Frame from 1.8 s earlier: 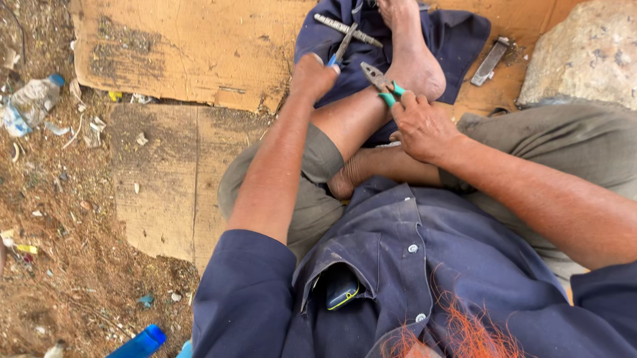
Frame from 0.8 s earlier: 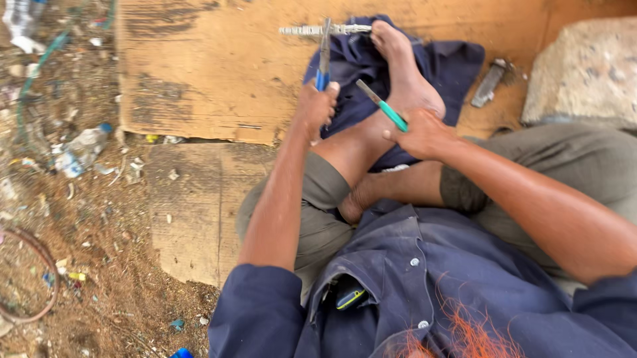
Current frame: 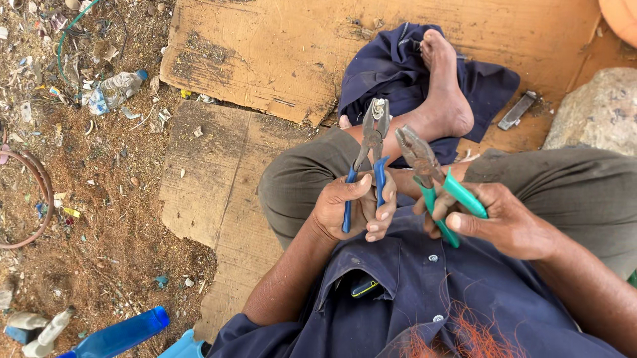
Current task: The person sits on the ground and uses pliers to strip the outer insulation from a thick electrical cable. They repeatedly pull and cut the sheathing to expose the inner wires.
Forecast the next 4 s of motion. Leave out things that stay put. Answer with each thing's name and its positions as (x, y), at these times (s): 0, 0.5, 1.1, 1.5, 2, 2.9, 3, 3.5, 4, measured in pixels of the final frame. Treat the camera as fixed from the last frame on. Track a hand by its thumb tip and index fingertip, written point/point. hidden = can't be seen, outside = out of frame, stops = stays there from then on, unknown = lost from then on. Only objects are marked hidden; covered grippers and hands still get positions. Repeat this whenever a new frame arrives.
blue-handled pliers: (369, 161) (375, 170) (380, 174) (384, 164) (378, 156) (384, 152) (385, 151) (369, 174) (358, 197)
green-handled pliers: (435, 182) (424, 191) (429, 189) (447, 162) (449, 159) (451, 153) (452, 153) (454, 205) (472, 221)
wire-wrapped whitish cable piece: (378, 108) (383, 120) (391, 126) (399, 114) (382, 116) (379, 115) (381, 113) (384, 142) (391, 173)
left hand: (361, 174)/(384, 195) (369, 184)/(390, 207) (375, 190)/(397, 212) (395, 181)/(403, 190) (394, 180)/(386, 183) (400, 177)/(381, 171) (398, 178)/(379, 172) (373, 192)/(360, 167) (347, 224)/(346, 212)
right hand: (452, 223)/(436, 225) (442, 230)/(427, 235) (447, 226)/(431, 233) (444, 203)/(448, 170) (456, 197)/(457, 160) (447, 186)/(463, 169) (446, 186)/(462, 171) (466, 228)/(465, 238) (514, 231)/(506, 251)

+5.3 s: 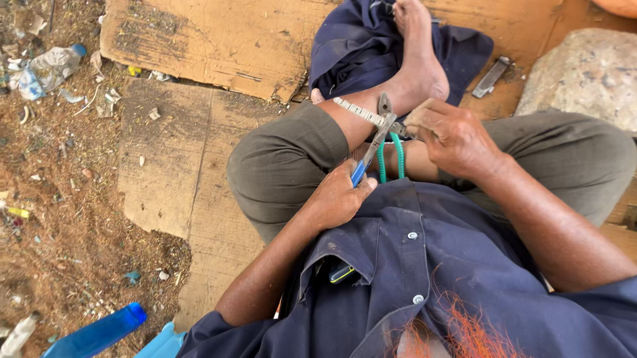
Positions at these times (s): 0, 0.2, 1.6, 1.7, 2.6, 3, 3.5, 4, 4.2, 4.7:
blue-handled pliers: (369, 154) (367, 157) (382, 140) (382, 135) (380, 139) (385, 141) (384, 137) (381, 145) (383, 153) (384, 151)
wire-wrapped whitish cable piece: (378, 119) (385, 124) (380, 103) (385, 98) (389, 103) (395, 107) (403, 98) (393, 109) (397, 117) (393, 116)
thin bent wire strand: hidden hidden hidden hidden (406, 127) (425, 124) (430, 98) (420, 131) (456, 144) (452, 140)
left hand: (373, 182)/(359, 185) (373, 191)/(365, 194) (384, 165)/(369, 158) (383, 173)/(370, 167) (385, 169)/(375, 163) (383, 172)/(369, 157) (387, 177)/(379, 174) (381, 170)/(369, 161) (380, 180)/(373, 171) (385, 181)/(377, 176)
right hand: (412, 127)/(408, 123) (416, 128)/(419, 127) (423, 111)/(432, 112) (436, 108)/(445, 103) (421, 133)/(402, 136) (418, 139)/(424, 137) (438, 110)/(426, 103) (429, 151)/(417, 158) (471, 136)/(452, 150) (433, 145)/(451, 117)

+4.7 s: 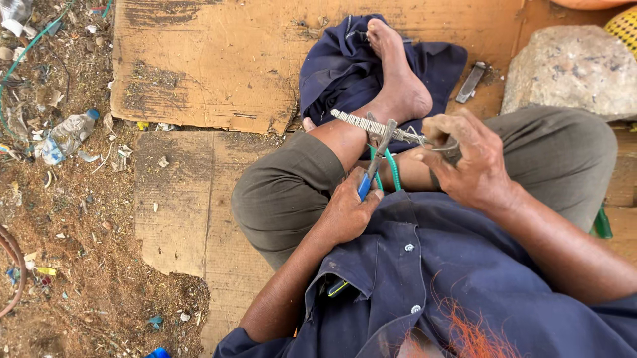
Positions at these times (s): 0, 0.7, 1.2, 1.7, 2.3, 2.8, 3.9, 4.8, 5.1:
blue-handled pliers: (374, 163) (370, 162) (367, 160) (337, 144) (340, 144) (326, 139) (354, 149) (358, 147) (359, 147)
green-handled pliers: (381, 153) (381, 153) (381, 153) (381, 153) (376, 139) (373, 130) (361, 127) (371, 128) (372, 131)
wire-wrapped whitish cable piece: (378, 128) (384, 127) (376, 122) (331, 111) (330, 114) (313, 109) (341, 120) (346, 119) (350, 121)
thin bent wire strand: (434, 146) (400, 155) (421, 154) (390, 126) (387, 124) (365, 105) (381, 100) (392, 101) (395, 99)
left hand: (379, 192)/(372, 188) (379, 198)/(375, 194) (373, 186)/(367, 178) (351, 166)/(340, 164) (353, 160)/(337, 159) (348, 157)/(340, 158) (376, 161)/(375, 166) (381, 160)/(377, 167) (381, 165)/(377, 170)
right hand: (418, 153)/(429, 125) (412, 170)/(399, 172) (437, 146)/(423, 161) (404, 148)/(404, 155) (378, 170)/(389, 153) (393, 162)/(392, 151) (382, 157)/(382, 124) (397, 147)/(400, 139) (394, 153)/(401, 138)

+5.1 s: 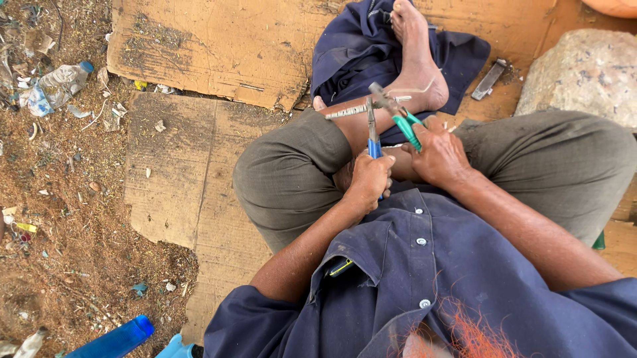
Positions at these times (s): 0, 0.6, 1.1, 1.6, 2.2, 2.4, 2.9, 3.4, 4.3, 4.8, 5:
blue-handled pliers: (372, 135) (378, 131) (375, 127) (361, 119) (363, 131) (363, 130) (361, 131) (361, 131) (360, 129) (323, 123) (337, 128)
green-handled pliers: (399, 116) outside outside (419, 79) (415, 99) (416, 101) (413, 100) (415, 98) (401, 94) (418, 181) (403, 163)
wire-wrapped whitish cable piece: (366, 107) (381, 95) (376, 91) (362, 83) (360, 98) (359, 98) (358, 100) (359, 98) (364, 76) (317, 81) (329, 91)
left hand: (393, 156)/(387, 161) (393, 154)/(387, 156) (391, 143)/(384, 145) (378, 141)/(372, 143) (379, 153)/(375, 154) (380, 152)/(375, 154) (377, 152)/(374, 155) (377, 153)/(373, 155) (378, 154)/(364, 145) (346, 147)/(341, 144) (357, 152)/(350, 147)
right hand: (407, 146)/(416, 131) outside outside (425, 103)/(433, 89) (426, 122)/(434, 109) (427, 123)/(434, 110) (430, 121)/(435, 113) (425, 121)/(432, 110) (412, 113)/(425, 100) (433, 187)/(445, 185) (411, 183)/(427, 183)

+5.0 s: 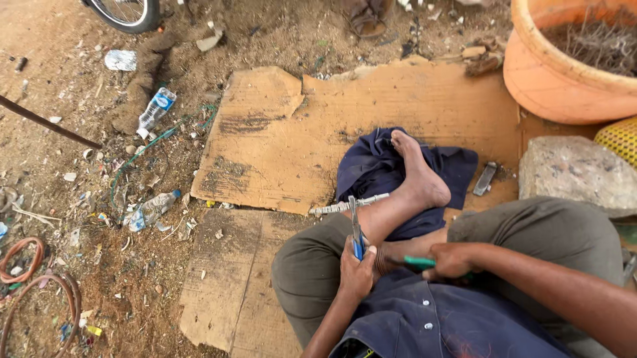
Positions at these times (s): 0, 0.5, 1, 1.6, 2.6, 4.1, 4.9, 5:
blue-handled pliers: (356, 232) (353, 220) (357, 206) (366, 213) (369, 214) (413, 220) (465, 247) (468, 252)
green-handled pliers: (416, 262) (454, 174) (438, 209) (414, 215) (415, 214) (473, 221) (499, 234) (503, 237)
wire-wrapped whitish cable piece: (349, 205) (345, 189) (349, 173) (355, 186) (363, 181) (417, 184) (477, 209) (478, 212)
left hand: (375, 251)/(368, 248) (372, 235)/(366, 231) (376, 221)/(365, 211) (378, 225)/(359, 215) (385, 231)/(379, 228) (428, 247)/(420, 246) (476, 286)/(461, 278) (480, 288)/(464, 280)
right hand: (429, 282)/(446, 283) (453, 205)/(451, 206) (439, 235)/(440, 208) (418, 250)/(411, 213) (420, 245)/(420, 239) (476, 238)/(461, 244) (501, 245)/(481, 250) (504, 249)/(484, 254)

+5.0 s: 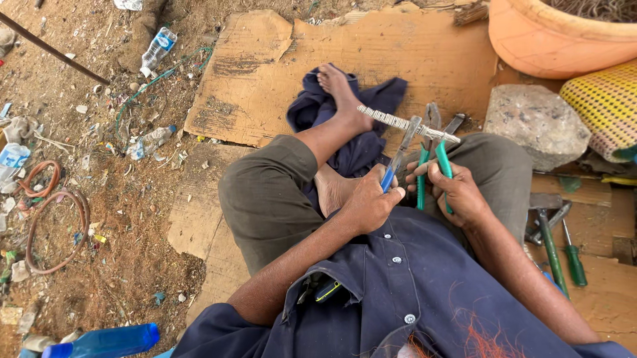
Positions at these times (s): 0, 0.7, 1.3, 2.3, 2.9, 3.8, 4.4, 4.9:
blue-handled pliers: (396, 161) (364, 149) (329, 145) (318, 122) (324, 126) (327, 133) (295, 161) (290, 155)
green-handled pliers: (434, 154) (430, 158) (417, 149) (385, 118) (364, 123) (374, 137) (387, 142) (389, 146)
wire-wrapped whitish cable piece: (408, 125) (365, 113) (327, 117) (318, 90) (323, 97) (325, 105) (291, 136) (288, 127)
left hand: (400, 190)/(391, 186) (381, 172)/(375, 175) (340, 163)/(338, 165) (330, 141)/(329, 142) (335, 144)/(328, 137) (338, 156)/(338, 153) (309, 176)/(306, 177) (305, 168)/(304, 168)
right hand: (433, 164)/(417, 170) (427, 168)/(414, 176) (406, 163)/(406, 173) (378, 142)/(374, 127) (361, 149)/(364, 126) (370, 159)/(374, 150) (382, 155)/(383, 165) (386, 160)/(391, 166)

